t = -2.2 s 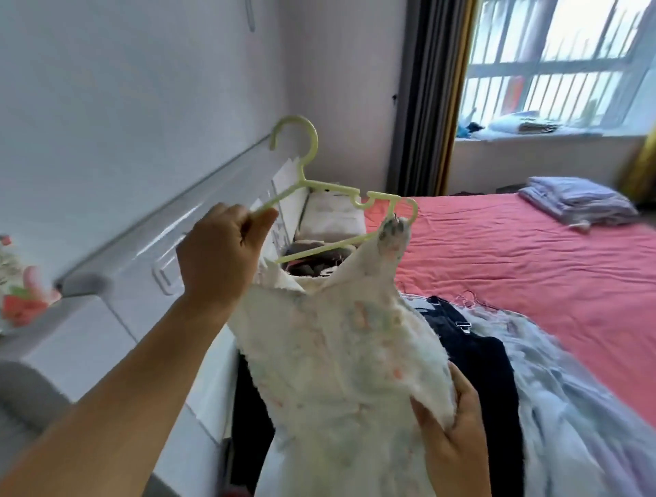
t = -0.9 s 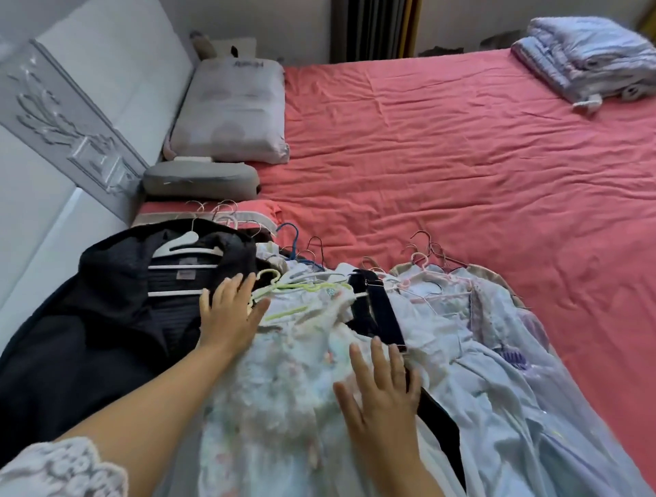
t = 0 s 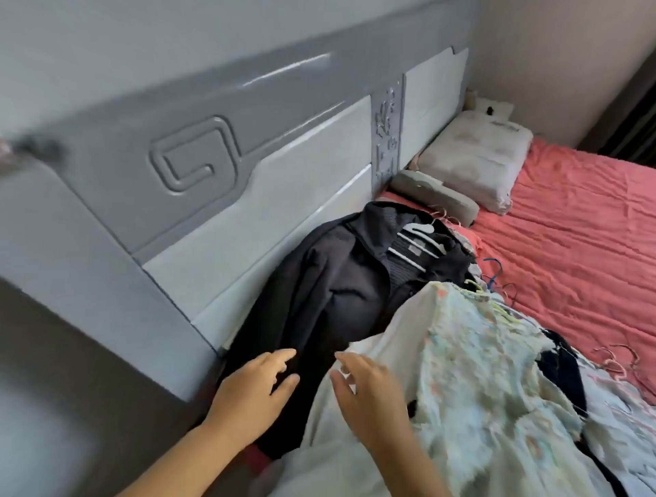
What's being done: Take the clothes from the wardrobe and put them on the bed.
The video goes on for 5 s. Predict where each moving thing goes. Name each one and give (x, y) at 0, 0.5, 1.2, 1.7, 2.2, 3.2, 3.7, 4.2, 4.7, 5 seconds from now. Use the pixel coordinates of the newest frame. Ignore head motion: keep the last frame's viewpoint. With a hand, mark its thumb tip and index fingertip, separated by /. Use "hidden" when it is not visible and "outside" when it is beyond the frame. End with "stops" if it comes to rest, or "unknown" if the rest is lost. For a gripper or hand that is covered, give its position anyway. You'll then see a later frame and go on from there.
left hand: (299, 369)/(299, 340) outside unknown
right hand: (329, 369)/(330, 351) outside unknown

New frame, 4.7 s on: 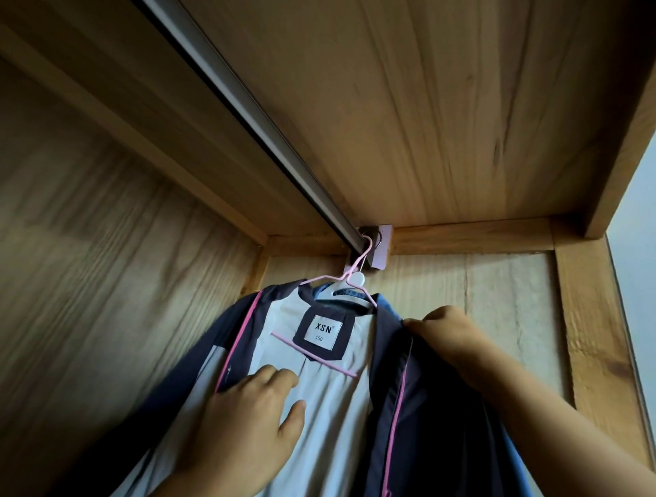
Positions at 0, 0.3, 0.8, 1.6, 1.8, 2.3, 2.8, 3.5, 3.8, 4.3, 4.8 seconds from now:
blue denim jacket on white hanger: (509, 451) (392, 305) (442, 316) hidden hidden hidden hidden hidden hidden hidden hidden
left hand: (304, 406)/(298, 400) (310, 413)/(306, 409) (336, 426)/(326, 422) outside unknown
right hand: (405, 320)/(422, 341) (411, 318)/(409, 326) (456, 319)/(453, 320) outside unknown

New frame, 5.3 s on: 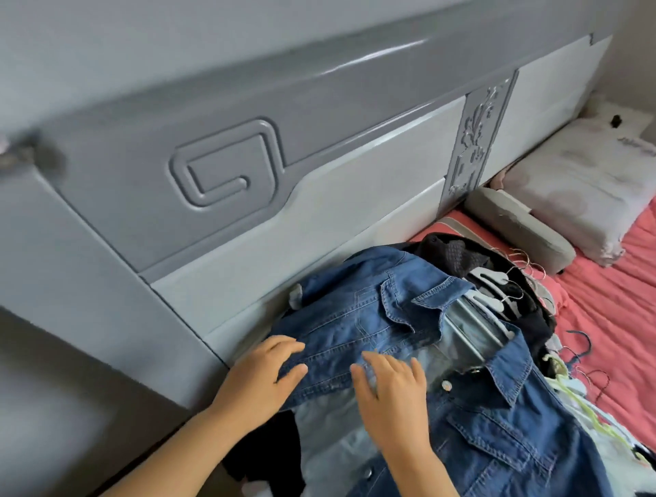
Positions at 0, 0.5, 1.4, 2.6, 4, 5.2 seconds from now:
left hand: (312, 361)/(309, 340) outside unknown
right hand: (353, 363)/(358, 360) outside unknown

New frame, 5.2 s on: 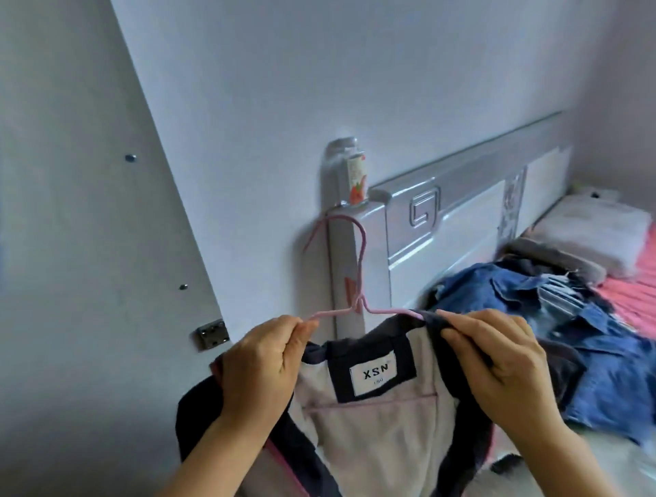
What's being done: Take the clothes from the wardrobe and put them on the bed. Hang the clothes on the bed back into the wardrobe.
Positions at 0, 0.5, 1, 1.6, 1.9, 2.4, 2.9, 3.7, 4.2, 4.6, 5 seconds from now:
navy and white jacket on pink hanger: (364, 441) (478, 394) (546, 355) (517, 392) (516, 406) (508, 402) (508, 402) (508, 402) (508, 402) (513, 390) (537, 359)
left hand: (311, 319)/(299, 339) (461, 238)/(445, 241) (543, 239)/(541, 218) (556, 300)/(548, 289) (560, 313)/(551, 303) (580, 334)/(578, 326) (592, 359)/(595, 354) (617, 331)/(618, 322) (588, 286)/(577, 271) (560, 277)/(556, 274) (564, 247)/(562, 229)
right hand: (450, 325)/(437, 315) (647, 307)/(635, 310) outside outside/(654, 317) outside (634, 328)/(638, 330) outside outside (653, 321)/outside (644, 312)/(642, 320) (655, 262)/(651, 270)

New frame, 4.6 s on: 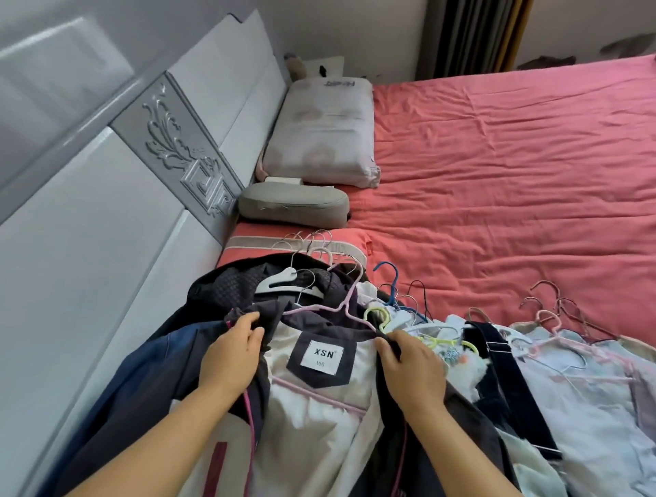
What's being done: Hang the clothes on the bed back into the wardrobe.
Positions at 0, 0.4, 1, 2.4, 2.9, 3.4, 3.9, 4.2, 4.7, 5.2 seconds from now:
navy and white jacket on pink hanger: (313, 436) (307, 420) outside hidden hidden hidden hidden hidden hidden hidden
left hand: (257, 324)/(257, 308) (187, 329)/(164, 282) unknown
right hand: (381, 332)/(385, 340) (337, 341)/(343, 341) unknown

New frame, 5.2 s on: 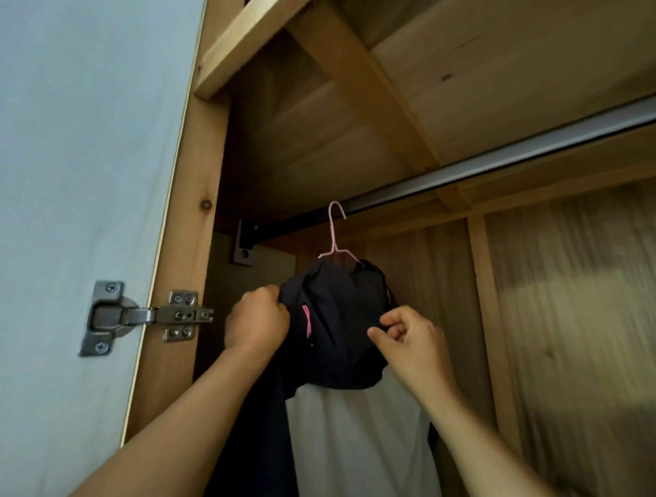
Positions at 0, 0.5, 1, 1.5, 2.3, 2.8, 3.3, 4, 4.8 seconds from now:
navy and white jacket on pink hanger: (338, 400) (328, 351) (322, 367) (318, 365) (285, 368) (270, 397) (270, 397) hidden hidden
left hand: (273, 299)/(277, 304) (275, 272)/(283, 275) (285, 275)/(282, 269) (297, 289)/(291, 262) (277, 305)/(266, 274) (304, 440)/(295, 420) unknown
right hand: (368, 326)/(378, 318) (379, 309)/(389, 306) (369, 329)/(378, 327) (351, 335)/(363, 314) (337, 341)/(346, 322) (335, 437)/(332, 431) unknown

